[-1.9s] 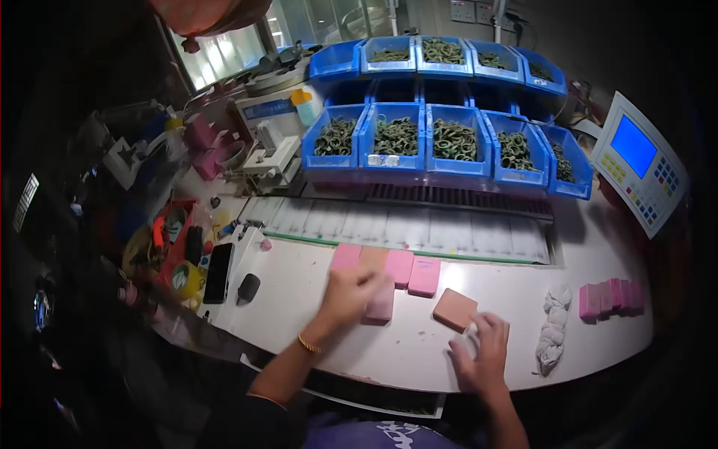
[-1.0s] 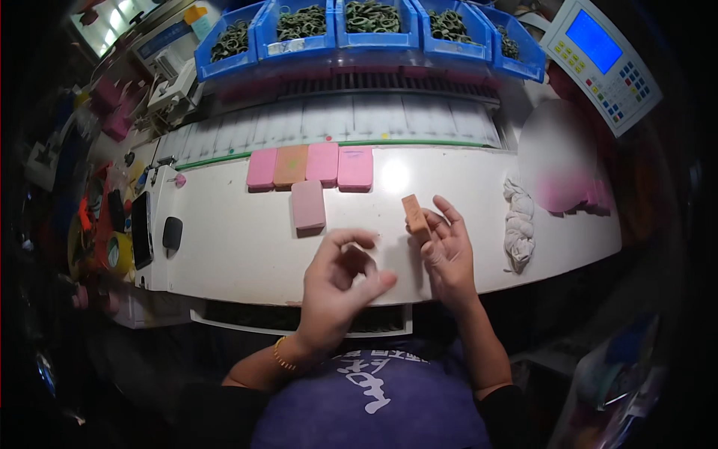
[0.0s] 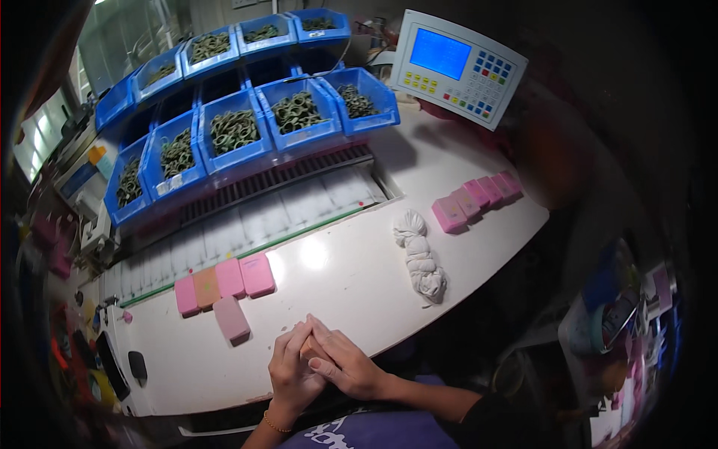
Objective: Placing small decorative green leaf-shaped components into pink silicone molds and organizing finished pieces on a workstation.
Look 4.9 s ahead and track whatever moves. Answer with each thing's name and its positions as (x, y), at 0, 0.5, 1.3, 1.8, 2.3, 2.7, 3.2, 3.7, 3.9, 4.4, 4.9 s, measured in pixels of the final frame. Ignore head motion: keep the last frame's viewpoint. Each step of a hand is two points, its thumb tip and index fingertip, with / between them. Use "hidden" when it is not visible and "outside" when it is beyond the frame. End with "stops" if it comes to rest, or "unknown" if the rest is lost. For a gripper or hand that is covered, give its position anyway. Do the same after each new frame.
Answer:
tan silicone mold: (312, 350) (311, 315) (301, 333) (308, 321) (306, 325) (302, 325) (301, 325) (299, 329) (296, 329) (303, 341) (304, 333)
white knotted cloth powder bag: (420, 257) (420, 257) (420, 257) (420, 257) (420, 257) (420, 257) (420, 257) (416, 227) (381, 257) (304, 306) (392, 241)
green Y-shaped wax leaf piece: hidden (326, 302) (297, 336) (312, 325) (308, 327) (308, 327) (327, 305) (334, 298) stops
left hand: (327, 359)/(308, 325) (312, 339)/(283, 312) (292, 330)/(286, 327) (305, 322)/(310, 313) (290, 323)/(297, 323) (285, 321)/(297, 323) (324, 343)/(273, 296) (332, 357)/(270, 299) (328, 358)/(265, 300) (332, 351)/(271, 298) (317, 341)/(308, 326)
right hand: (313, 362)/(313, 321) (345, 282)/(330, 293) (311, 332)/(291, 310) (322, 335)/(321, 317) (322, 321)/(326, 318) (316, 315)/(326, 318) (344, 295)/(345, 292) (420, 239)/(414, 211) (397, 280)/(380, 246) (334, 320)/(301, 303) (329, 332)/(320, 310)

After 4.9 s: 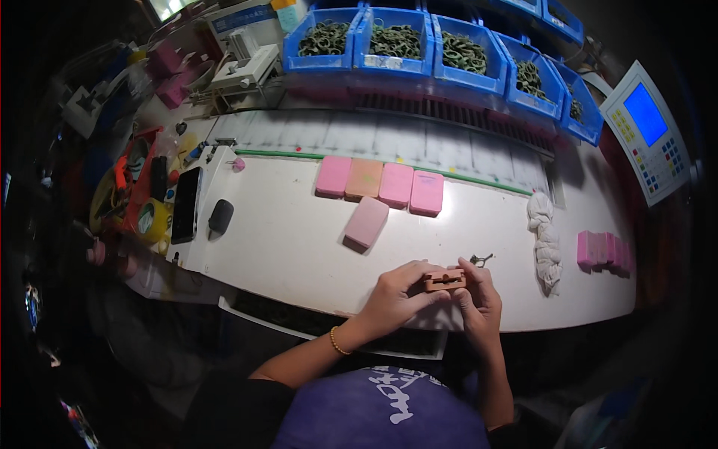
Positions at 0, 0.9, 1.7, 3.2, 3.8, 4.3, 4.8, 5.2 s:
tan silicone mold: (444, 280) (448, 255) stops
pale mauve silicone mold: (366, 223) (427, 278) (419, 285) (434, 288) (427, 277) (425, 279) (428, 280) (428, 273)
left hand: (443, 293)/(442, 274) (417, 302)/(423, 257) (424, 306)/(424, 243) (432, 305)/(432, 266) (418, 290)/(422, 249) (425, 286)/(431, 256) (415, 279)/(425, 245) (417, 283)/(427, 248)
right hand: (453, 290)/(458, 265) (427, 302)/(441, 262) (429, 305)/(438, 285) (456, 269)/(438, 250) (444, 266)/(432, 246) (439, 266)/(423, 255) (415, 301)/(426, 256) (424, 288)/(436, 250)

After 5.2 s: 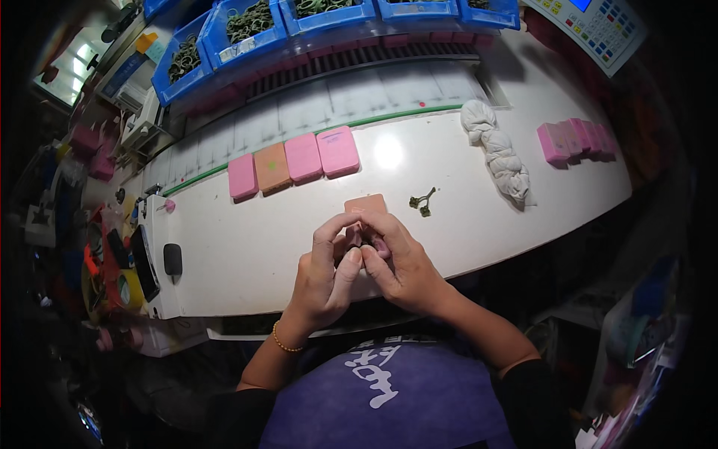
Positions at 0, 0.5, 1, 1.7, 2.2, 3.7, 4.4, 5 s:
pale mauve silicone mold: (359, 238) (373, 230) (324, 252) (351, 252) (325, 258) (381, 272) (367, 256) (377, 266)
dark green wax ring: (376, 237) (393, 223) (344, 278) (347, 277) (348, 276) (391, 244) (372, 240) (377, 243)
left hand: (353, 252)/(348, 213) (330, 246)/(326, 213) (250, 210)/(322, 193) (327, 232)/(365, 257) (253, 225)/(315, 213) (389, 293)/(394, 258) (386, 282)/(381, 258) (390, 285)/(382, 265)
right hand: (363, 255)/(358, 210) (413, 213)/(407, 187) (357, 306)/(366, 257) (370, 263)/(359, 246) (380, 290)/(370, 276) (396, 211)/(373, 205) (402, 217)/(398, 186) (395, 250)/(380, 244)

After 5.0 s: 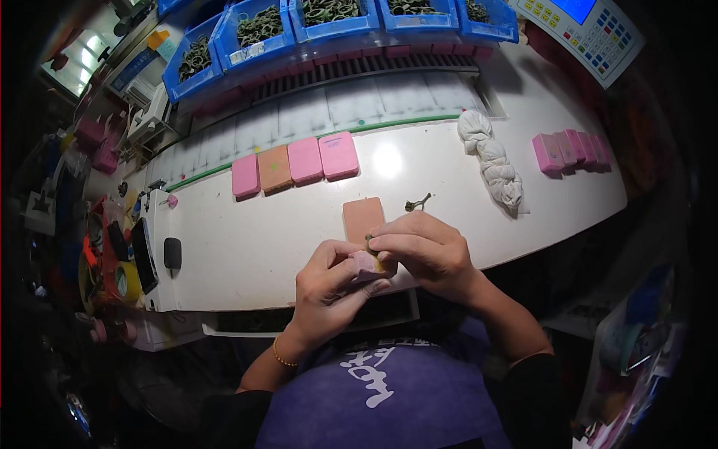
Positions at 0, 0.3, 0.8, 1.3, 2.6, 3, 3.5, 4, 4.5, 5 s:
pale mauve silicone mold: (371, 266) (372, 263) (371, 264) (325, 249) (321, 235) (301, 224) (342, 214) (388, 239) (394, 255) (395, 262)
white knotted cloth powder bag: (491, 161) (491, 161) (491, 161) (491, 161) (398, 219) (470, 184) (505, 153) stops
dark green wax ring: (371, 242) (371, 241) (375, 247) (437, 193) stops
left hand: (383, 284)/(376, 265) (382, 279)/(374, 261) (383, 286)/(371, 271) (343, 263)/(329, 237) (278, 201)/(335, 199) (253, 195)/(314, 197) (300, 203)/(345, 199) (355, 236)/(386, 212) (390, 278)/(393, 237) (391, 275)/(392, 246)
right hand: (389, 250)/(375, 243) (383, 246)/(381, 236) (380, 235)/(380, 229) (377, 251)/(376, 237) (393, 294)/(371, 247) (468, 250)/(460, 203) (421, 248)/(427, 216) (401, 251)/(408, 244) (398, 276)/(405, 233) (385, 285)/(388, 245)

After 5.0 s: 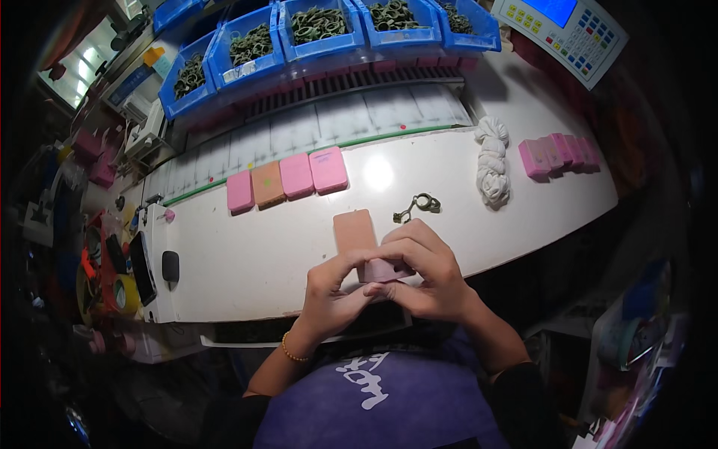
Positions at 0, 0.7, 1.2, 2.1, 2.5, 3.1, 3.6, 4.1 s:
pale mauve silicone mold: (383, 269) (365, 263) (372, 258) (262, 248) (274, 256) (277, 252) stops
left hand: (380, 283)/(379, 254) (382, 278)/(370, 254) (373, 285)/(374, 263) (267, 258)/(247, 239) (275, 272)/(254, 250) (279, 272)/(258, 244) (283, 272)/(260, 244) (279, 271)/(248, 243)
right hand: (373, 292)/(374, 254) (389, 270)/(377, 249) (380, 285)/(387, 262) (538, 142)/(538, 131) (584, 52)/(598, 56) (570, 47)/(579, 52) (575, 54)/(579, 56) (572, 37)/(584, 47)

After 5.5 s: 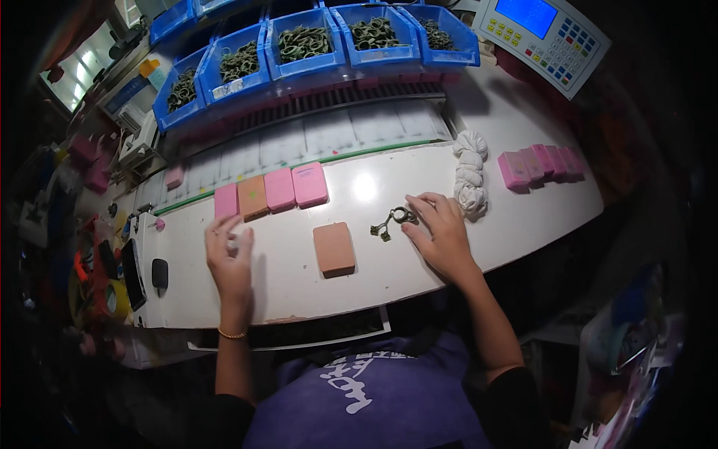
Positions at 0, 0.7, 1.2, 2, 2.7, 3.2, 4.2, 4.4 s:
dark green wax ring: (403, 214) (366, 256) (363, 264) (366, 269) (359, 265) (367, 273) (368, 265) (365, 253)
left hand: (248, 231)/(241, 218) (357, 258)/(365, 252) (343, 258)/(364, 247) (353, 271)/(366, 260) (345, 268)/(367, 266) (354, 277)/(359, 260) (355, 260)/(372, 250) (352, 246)/(361, 239)
right hand: (411, 227)/(414, 201) (379, 268)/(376, 250) (381, 269)/(377, 256) (377, 275)/(380, 265) (360, 278)/(361, 256) (370, 282)/(371, 258) (378, 264)/(376, 253) (381, 254)/(381, 235)

